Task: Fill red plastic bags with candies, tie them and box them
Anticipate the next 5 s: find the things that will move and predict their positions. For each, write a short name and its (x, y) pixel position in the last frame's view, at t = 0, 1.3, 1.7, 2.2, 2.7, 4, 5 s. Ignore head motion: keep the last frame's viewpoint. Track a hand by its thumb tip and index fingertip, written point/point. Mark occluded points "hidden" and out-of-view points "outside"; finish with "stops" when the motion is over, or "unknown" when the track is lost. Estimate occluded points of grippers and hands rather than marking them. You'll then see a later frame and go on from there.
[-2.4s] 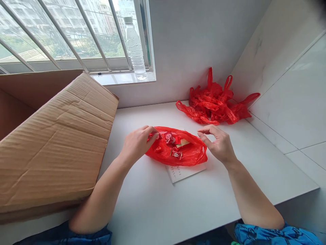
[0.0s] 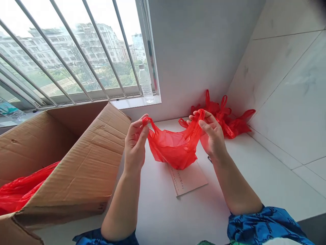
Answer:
red plastic bag: (175, 146) (177, 163) (175, 162) (174, 162) (179, 164) stops
left hand: (147, 128)/(148, 120) (171, 136)/(180, 142) (166, 136)/(168, 134) (148, 145)/(149, 141) (176, 159)/(177, 149) (174, 161)/(176, 150) (174, 161)/(176, 155)
right hand: (200, 120)/(197, 111) (176, 145)/(179, 143) (181, 154)/(192, 159) (202, 158)/(201, 160) (175, 159)/(174, 143) (174, 162)/(173, 149) (179, 167)/(176, 150)

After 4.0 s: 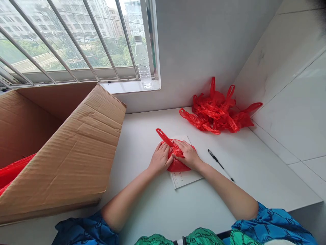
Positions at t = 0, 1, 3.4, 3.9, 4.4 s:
red plastic bag: (178, 157) (178, 158) (56, 157) (56, 157) hidden
left hand: (173, 154)/(175, 142) (173, 154)/(175, 148) (32, 139)/(32, 124) unknown
right hand: (173, 155)/(172, 141) (178, 160)/(176, 142) (178, 184)/(181, 182) (191, 187)/(189, 186) (197, 124)/(197, 122)

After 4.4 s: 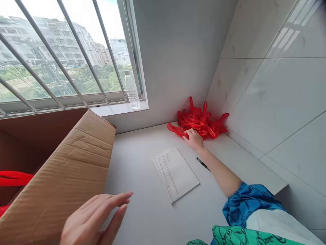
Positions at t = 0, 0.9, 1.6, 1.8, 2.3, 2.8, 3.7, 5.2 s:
red plastic bag: (183, 132) (173, 169) (170, 166) (168, 164) (172, 167) (178, 166) (172, 165) (172, 166)
left hand: (121, 215)/(130, 201) (169, 165)/(164, 161) (170, 160)/(167, 157) (166, 157)/(167, 155) (165, 162)/(168, 158) (175, 169)/(170, 175) (165, 167)/(165, 161) (178, 174)/(171, 157)
right hand: (185, 137)/(184, 135) (183, 158)/(185, 161) (175, 162)/(175, 155) (175, 158)/(176, 151) (183, 164)/(177, 151) (181, 170)/(178, 154) (186, 162)/(181, 154) (173, 166)/(171, 154)

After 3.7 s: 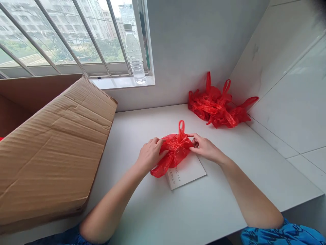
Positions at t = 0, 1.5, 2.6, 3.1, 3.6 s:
left hand: (167, 151)/(166, 144) (180, 160)/(174, 141) (173, 150)/(175, 140) (169, 147)/(172, 138) (169, 157)/(172, 146)
right hand: (191, 148)/(186, 139) (176, 151)/(175, 138) (175, 149)/(173, 139) (179, 146)/(176, 135) (188, 147)/(184, 137)

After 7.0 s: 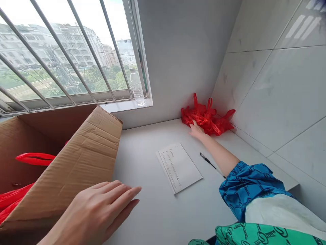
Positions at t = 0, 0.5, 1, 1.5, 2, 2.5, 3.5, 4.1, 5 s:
red plastic bag: (197, 119) (177, 147) (177, 158) (170, 154) (172, 156) (170, 152) (176, 148) (178, 158) (176, 160)
left hand: (130, 205)/(139, 196) (164, 155)/(167, 155) (175, 155)/(175, 150) (163, 149)/(166, 148) (174, 158)/(172, 158) (157, 144)/(158, 144) (166, 156)/(174, 144) (163, 160)/(156, 171) (164, 175)/(164, 159)
right hand: (186, 131)/(187, 126) (186, 136)/(182, 131) (182, 150)/(181, 149) (186, 149)/(182, 146) (176, 157)/(180, 156) (191, 145)/(192, 147) (194, 148)/(195, 150) (192, 161)/(190, 142) (184, 167)/(181, 145)

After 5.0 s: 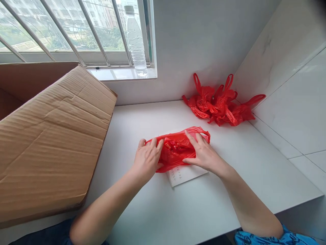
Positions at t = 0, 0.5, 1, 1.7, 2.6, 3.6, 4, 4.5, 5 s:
dark red 520 candy packet: hidden hidden (161, 158) (161, 158) hidden (160, 158) (167, 144) (179, 143) (182, 142)
left hand: (160, 163)/(162, 145) (171, 150)/(165, 159) (160, 161)/(157, 152) (160, 142)/(160, 141) (176, 148)/(175, 148) (157, 160)/(158, 159) (159, 141)/(166, 143) (165, 146)/(176, 148) (171, 137)/(175, 135)
right hand: (185, 157)/(185, 132) (184, 152)/(184, 134) (193, 143)/(185, 144) (190, 141)/(185, 139) (183, 150)/(181, 146) (181, 151)/(177, 151) (184, 147)/(180, 143) (187, 146)/(178, 146) (185, 142)/(183, 145)

